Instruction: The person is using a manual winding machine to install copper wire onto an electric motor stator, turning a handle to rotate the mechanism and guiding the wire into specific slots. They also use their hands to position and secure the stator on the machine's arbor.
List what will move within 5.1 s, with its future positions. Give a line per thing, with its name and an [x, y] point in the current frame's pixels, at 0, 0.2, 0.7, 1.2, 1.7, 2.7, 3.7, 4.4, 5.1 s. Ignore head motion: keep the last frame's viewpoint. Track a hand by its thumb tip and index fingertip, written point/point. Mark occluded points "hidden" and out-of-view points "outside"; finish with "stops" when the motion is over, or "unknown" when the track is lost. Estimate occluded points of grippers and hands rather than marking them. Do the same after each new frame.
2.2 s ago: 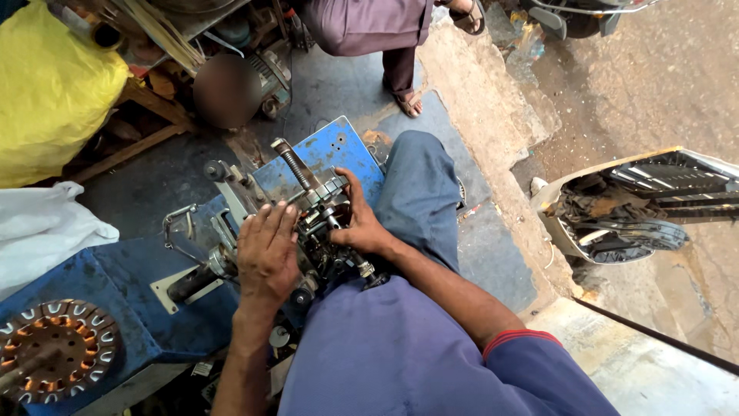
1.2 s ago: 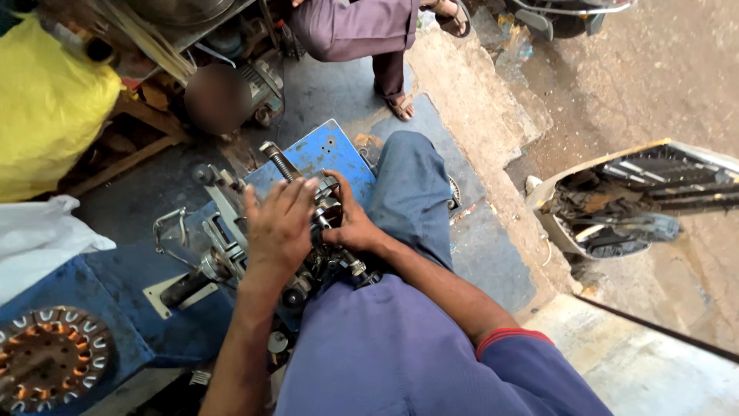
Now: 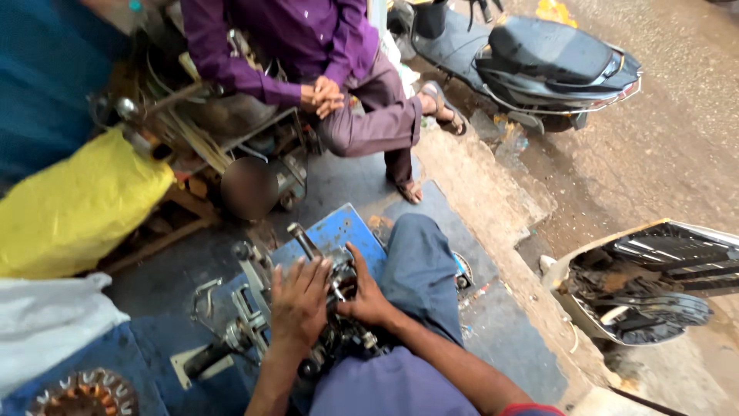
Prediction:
round slotted metal stator: [331, 269] [326, 271] [328, 274] [338, 271] [340, 265] [326, 275] [338, 265] [344, 262] [341, 269]
left hand: [325, 288]/[325, 263] [301, 306]/[299, 283] [309, 300]/[309, 273] [332, 287]/[336, 259] [338, 282]/[340, 257] [309, 306]/[302, 282] [336, 279]/[337, 257] [346, 271]/[346, 249] [337, 278]/[337, 255]
right hand: [337, 307]/[351, 245] [337, 307]/[351, 246] [334, 308]/[343, 250] [334, 311]/[344, 254] [337, 311]/[347, 252] [341, 313]/[348, 251] [338, 308]/[342, 263] [339, 307]/[342, 257] [329, 305]/[336, 255]

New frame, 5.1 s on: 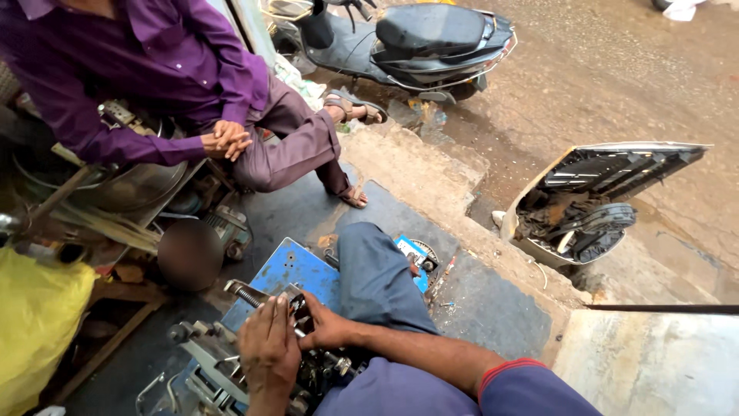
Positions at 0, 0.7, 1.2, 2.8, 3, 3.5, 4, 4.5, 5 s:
round slotted metal stator: [293, 309] [276, 341] [265, 333] [259, 344] [257, 343] [257, 348] [252, 351] [287, 320] [289, 305]
left hand: [288, 322]/[278, 300] [255, 354]/[247, 337] [255, 350]/[256, 352] unknown
right hand: [298, 347]/[290, 293] [294, 371]/[286, 316] [285, 368]/[277, 318] [275, 393]/[272, 320] [279, 392]/[277, 312] [281, 393]/[276, 317] [267, 401]/[273, 318] [304, 357]/[304, 290] [313, 348]/[299, 291]

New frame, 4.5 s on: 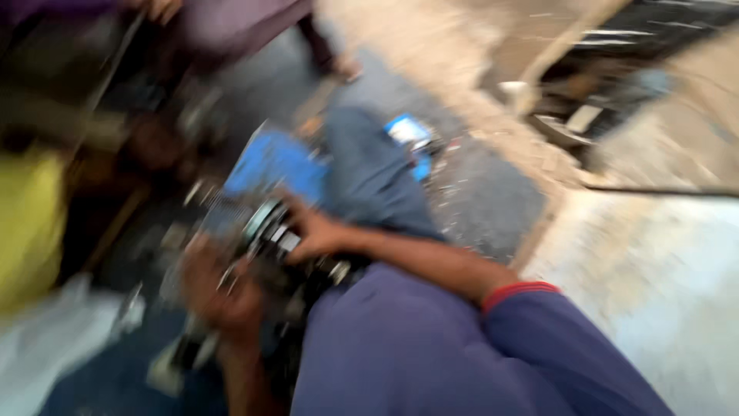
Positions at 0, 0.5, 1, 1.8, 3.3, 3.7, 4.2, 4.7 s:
round slotted metal stator: [266, 225] [260, 213] [246, 215] [244, 229] [255, 223] [245, 236] stops
left hand: [249, 257]/[224, 240] [261, 236]/[236, 216] [255, 247]/[233, 223] [228, 267]/[207, 249] [250, 248]/[233, 228] [232, 276]/[212, 261] [237, 279]/[216, 263] [241, 270]/[218, 252]
right hand: [292, 259]/[279, 191] [299, 249]/[271, 194] [288, 254]/[263, 201] [282, 253]/[256, 198] stops

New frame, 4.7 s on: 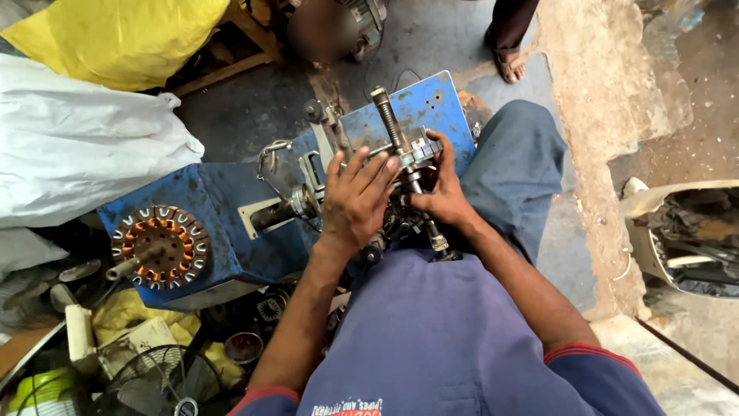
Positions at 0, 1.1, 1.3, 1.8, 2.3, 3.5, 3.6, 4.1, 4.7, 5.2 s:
round slotted metal stator: [412, 157] [413, 155] [411, 154] [410, 154] [417, 148] [411, 147] [404, 149] [402, 145] [406, 141] [412, 138]
left hand: [395, 183]/[401, 156] [397, 181]/[406, 149] [381, 189]/[384, 153] [380, 184]/[391, 154] [410, 170]/[424, 140] [412, 167]/[425, 141] [396, 176]/[408, 149] [400, 164]/[414, 137] [404, 158]/[418, 134] [406, 160]/[421, 133]
right hand: [413, 200]/[431, 133] [410, 198]/[431, 133] [408, 195]/[429, 131] [408, 197]/[429, 130] [403, 193]/[430, 128] [397, 188]/[409, 142] [399, 189]/[409, 145] [398, 184]/[404, 139] [402, 179]/[416, 129] [402, 184]/[409, 139]

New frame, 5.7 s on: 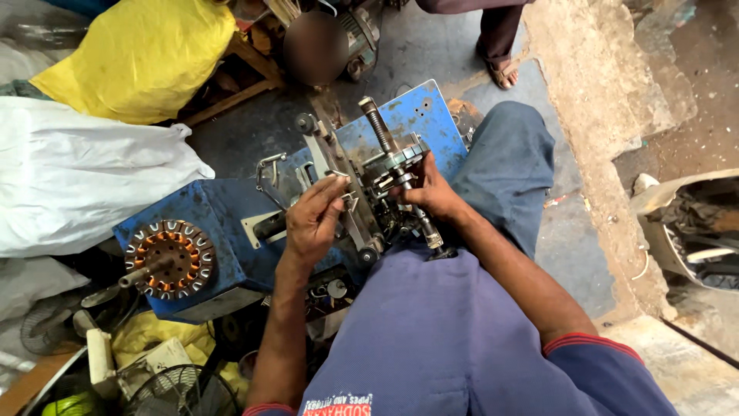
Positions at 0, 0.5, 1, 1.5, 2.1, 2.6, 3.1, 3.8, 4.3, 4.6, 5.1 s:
round slotted metal stator: [395, 161] [402, 155] [405, 144] [401, 156] [399, 162] [393, 160] [392, 156] [389, 159] [394, 156] [388, 161] [395, 159]
left hand: [343, 200]/[347, 179] [399, 182]/[398, 151] [410, 176]/[415, 142] [394, 181]/[393, 145] [376, 184]/[375, 155] [365, 194]/[369, 164] [389, 175]/[395, 145] [378, 184]/[386, 157] [389, 174]/[402, 146] [361, 187]/[368, 161] [372, 189]/[382, 161]
right hand: [402, 196]/[406, 149] [401, 199]/[407, 148] [401, 196]/[407, 150] [404, 200]/[409, 147] [405, 203]/[410, 149] [401, 197]/[409, 146] [400, 195]/[401, 153] [393, 197]/[394, 160] [394, 197]/[397, 152] [392, 198]/[396, 158] [400, 198]/[408, 145]

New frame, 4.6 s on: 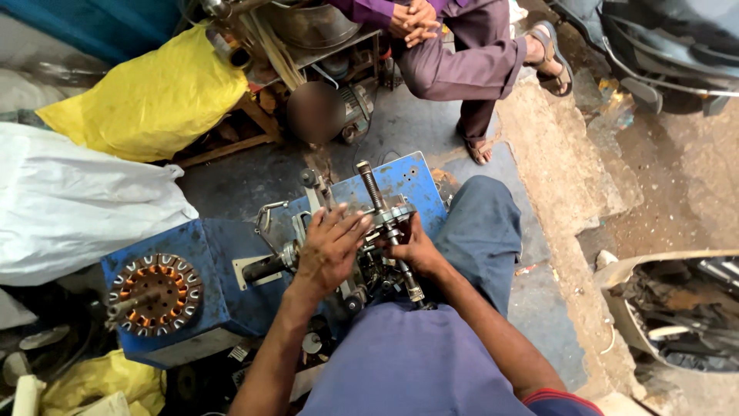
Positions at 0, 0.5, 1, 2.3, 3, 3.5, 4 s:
left hand: [363, 238]/[372, 215] [372, 241]/[384, 216] [382, 233]/[395, 208] [374, 224]/[385, 199] [361, 231]/[369, 209] [395, 232]/[392, 202] [386, 228]/[389, 202]
right hand: [386, 251]/[392, 214] [393, 251]/[404, 204] [391, 250]/[409, 199] [392, 246]/[401, 199] [392, 242]/[404, 197] [395, 243]/[406, 197] [394, 247]/[411, 194]

